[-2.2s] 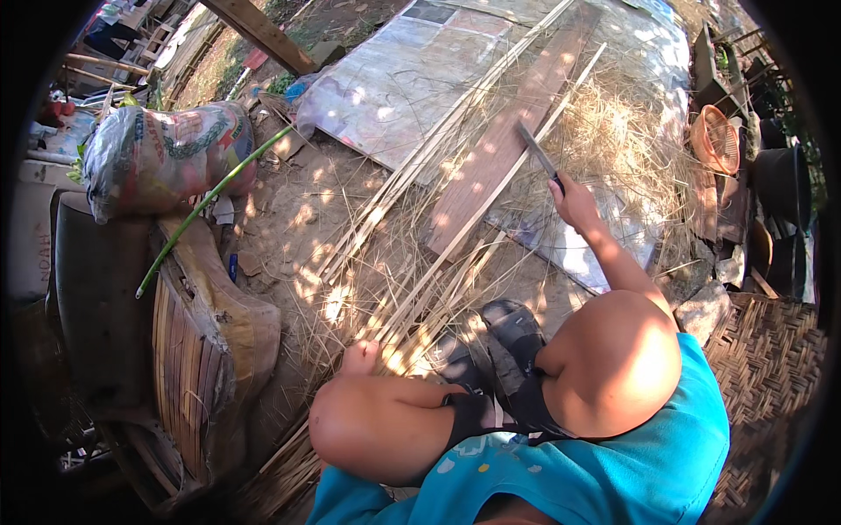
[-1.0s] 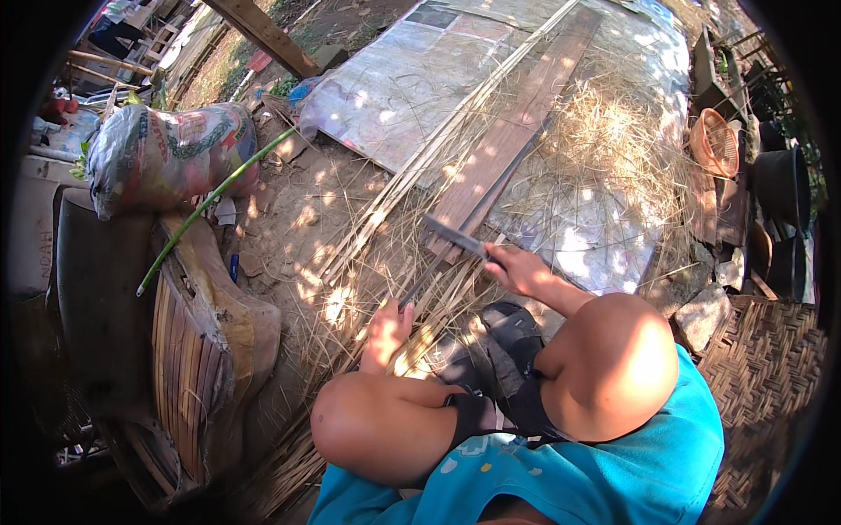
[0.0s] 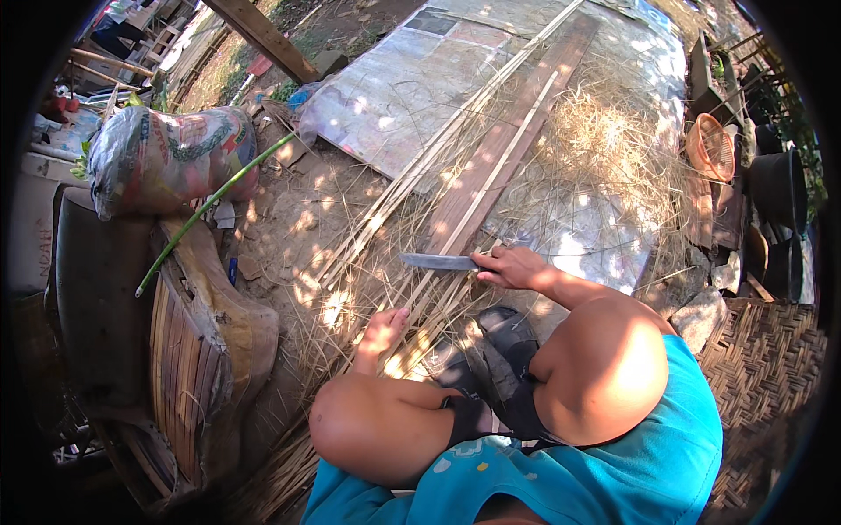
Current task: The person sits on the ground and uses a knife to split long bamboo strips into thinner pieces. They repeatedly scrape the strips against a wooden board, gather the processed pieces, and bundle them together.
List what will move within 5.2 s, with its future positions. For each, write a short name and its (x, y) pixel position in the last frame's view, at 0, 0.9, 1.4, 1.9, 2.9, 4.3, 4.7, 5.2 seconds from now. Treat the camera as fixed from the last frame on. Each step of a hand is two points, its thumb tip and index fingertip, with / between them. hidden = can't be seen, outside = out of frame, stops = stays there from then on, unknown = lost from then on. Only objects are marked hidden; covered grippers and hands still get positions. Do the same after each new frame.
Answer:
knife with black handle: (452, 262) (536, 163) (536, 162) (526, 166) (449, 270) (460, 255) (465, 260) (508, 207)
long thin bamboo strip: (469, 213) (443, 250) (440, 260) (443, 262) (443, 266) (429, 272) (412, 285) (409, 298)
left hand: (406, 309)/(402, 326) (385, 326)/(387, 335) (387, 333)/(385, 343) (413, 301)/(412, 314) (415, 308)/(407, 316) (406, 308)/(408, 318) (385, 334)/(385, 329) (386, 347)/(384, 345)
right hand: (484, 276)/(479, 257) (545, 185)/(553, 181) (549, 187)/(553, 178) (537, 188)/(544, 185) (480, 290)/(476, 270) (492, 268)/(492, 247) (497, 273)/(494, 252) (527, 231)/(530, 213)

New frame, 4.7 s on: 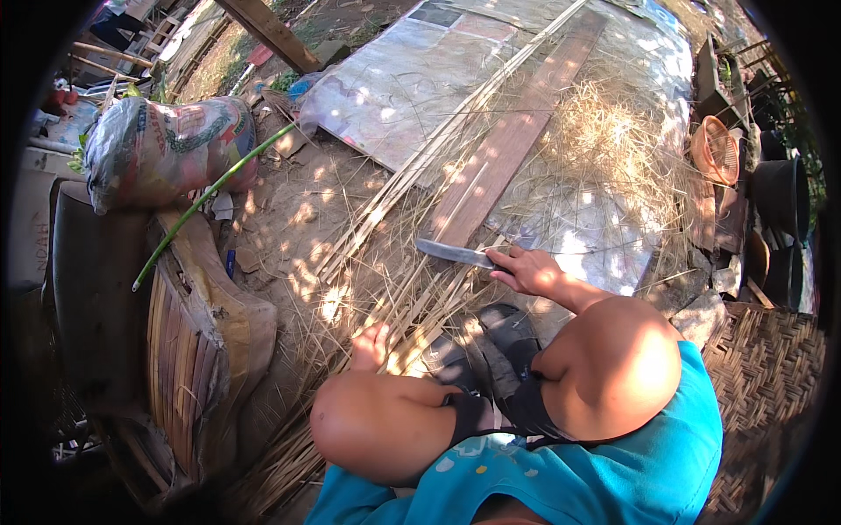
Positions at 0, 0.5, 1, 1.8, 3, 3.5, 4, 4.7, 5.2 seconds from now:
knife with black handle: (465, 256) (509, 203) (516, 197) (507, 172) (536, 194) (511, 211) (513, 219) (466, 246) (426, 352)
long thin bamboo strip: (411, 280) (408, 293) (411, 281) (428, 308) hidden hidden hidden hidden hidden
long thin bamboo strip: hidden hidden hidden hidden hidden (450, 120) (445, 69) (537, 133) (518, 130)
left hand: (384, 329)/(384, 324) (384, 342)/(382, 340) (407, 294)/(399, 297) (428, 330)/(424, 335) (328, 387)/(317, 379) (369, 189)/(368, 186) (367, 145)/(357, 144) (519, 170)/(508, 178) (510, 154)/(502, 158)
right hand: (498, 269)/(495, 248) (529, 228)/(531, 209) (529, 224)/(532, 206) (511, 180)/(513, 172) (547, 219)/(555, 200) (529, 243)/(535, 223) (531, 248)/(537, 228) (500, 300)/(493, 296) (479, 339)/(479, 337)

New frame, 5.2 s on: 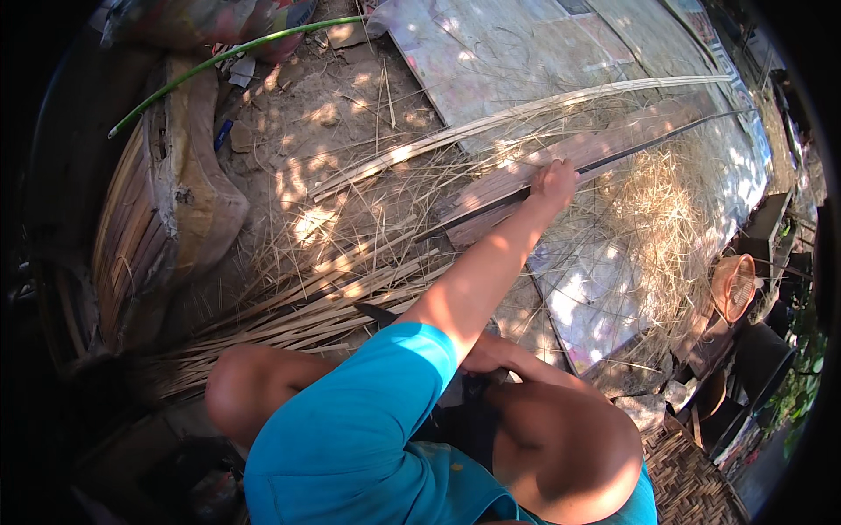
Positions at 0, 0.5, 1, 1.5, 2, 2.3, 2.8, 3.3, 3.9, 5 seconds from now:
knife with black handle: (392, 318) (473, 231) (527, 194) (546, 226) (587, 195) (584, 196) (641, 199) (675, 214) (482, 221) (580, 203)
long thin bamboo strip: (606, 160) (606, 164) (608, 154) (604, 164) (605, 177) (606, 171) (603, 172) (598, 182) (583, 164) (586, 187)
left hand: (580, 172)/(568, 169) (584, 173)/(573, 172) (589, 171)/(575, 172) (511, 165)/(496, 151) (419, 250)/(415, 255) (422, 251)/(408, 251) (403, 250)/(395, 268) (380, 273)/(371, 278) (391, 250)/(390, 267) (384, 252)/(376, 262)
right hand: (451, 333)/(451, 328) (488, 288)/(483, 279) (517, 250)/(514, 245) (540, 269)/(552, 247) (576, 231)/(586, 222) (581, 230)/(591, 223) (631, 220)/(636, 222) (662, 229)/(665, 233) (546, 226)/(553, 217) (578, 232)/(583, 226)

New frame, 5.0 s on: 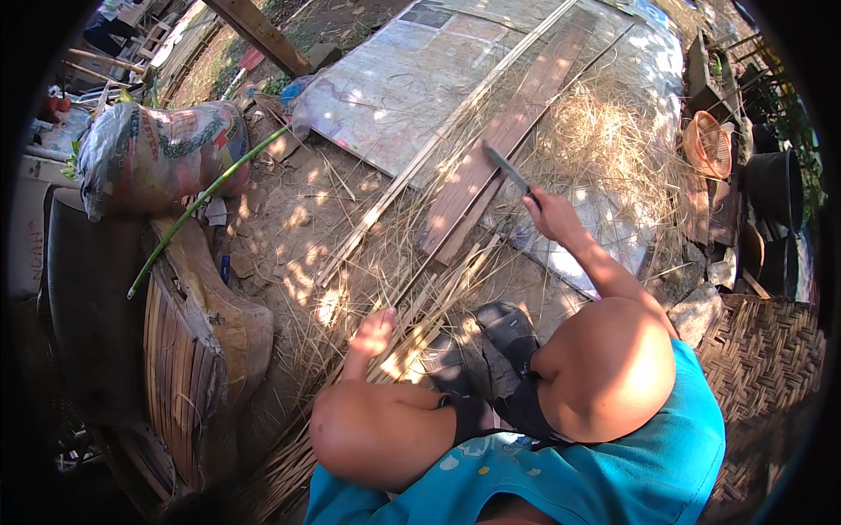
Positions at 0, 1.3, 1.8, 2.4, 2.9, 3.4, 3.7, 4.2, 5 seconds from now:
knife with black handle: (514, 176) (490, 199) (458, 229) (496, 185) (493, 173) (499, 185) (460, 226) (445, 253) (430, 288)
long thin bamboo strip: (506, 160) (470, 197) (466, 197) (468, 204) (453, 217) (460, 220) (457, 216) (442, 228) (433, 250)
left hand: (391, 309)/(391, 322) (350, 362)/(357, 380) (386, 320)/(389, 338) (399, 316)/(391, 321) (381, 340)/(381, 354) (396, 324)/(390, 324) (399, 315)/(404, 334) (395, 311)/(397, 325) (398, 316)/(392, 321)
right hand: (526, 198)/(530, 191) (513, 223)/(516, 206) (485, 247)/(485, 234) (518, 207)/(519, 195) (512, 197)/(515, 187) (518, 213)/(520, 198) (484, 248)/(485, 234) (484, 266)/(475, 249) (469, 296)/(462, 277)

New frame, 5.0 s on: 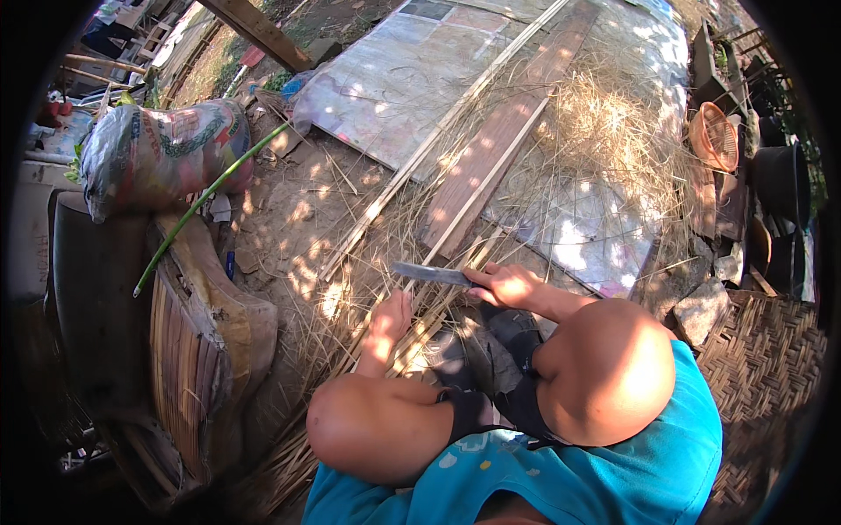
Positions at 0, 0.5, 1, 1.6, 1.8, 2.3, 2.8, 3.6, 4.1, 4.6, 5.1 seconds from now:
knife with black handle: (442, 276) (452, 258) (487, 208) (447, 256) (538, 159) (526, 183) (520, 202) (473, 293) (446, 273) (430, 327) (450, 246)
long thin bamboo strip: (445, 236) (435, 249) (435, 264) (406, 286) (405, 291) hidden hidden hidden hidden hidden hidden
long thin bamboo strip: hidden hidden hidden hidden hidden hidden (485, 91) (513, 100) (529, 117) stops
left hand: (407, 302)/(401, 307) (406, 298)/(407, 309) (404, 309)/(404, 315) (379, 336)/(380, 344) (373, 346)/(375, 355) (317, 329)/(304, 305) (413, 172)/(409, 166) (500, 120)/(500, 137) (521, 133)/(516, 139) (521, 131)/(514, 136) (526, 136)/(518, 146)
right hand: (480, 285)/(474, 266) (502, 238)/(501, 224) (510, 234)/(511, 219) (480, 279)/(474, 258) (550, 185)/(553, 172) (537, 212)/(542, 196) (532, 234)/(537, 217) (487, 310)/(478, 286) (490, 301)/(482, 285) (494, 328)/(481, 312) (489, 292)/(482, 282)

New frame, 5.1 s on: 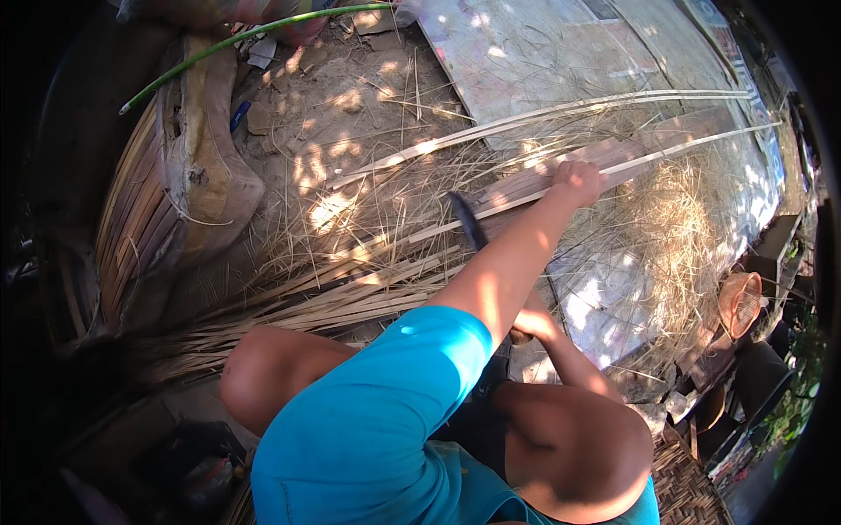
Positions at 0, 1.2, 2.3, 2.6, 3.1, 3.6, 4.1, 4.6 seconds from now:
knife with black handle: (474, 234) (412, 297) (660, 217) (520, 216) (608, 199) (664, 218) (585, 197) (461, 254)
long thin bamboo strip: (618, 168) (621, 164) (626, 173) (607, 169) (587, 182) (580, 191) (544, 185) (534, 194)
left hand: (605, 178)/(589, 178) (600, 180)/(584, 175) (408, 252)/(394, 273) (404, 265)/(384, 271) (393, 259)/(385, 275) (365, 278)/(356, 276) (337, 288)/(330, 287) (390, 260)/(386, 255)
right hand: (488, 302)/(484, 286) (470, 323)/(470, 323) (635, 230)/(640, 233) (528, 263)/(536, 248) (604, 231)/(611, 229) (654, 237)/(656, 241) (571, 235)/(581, 223) (521, 261)/(530, 244)

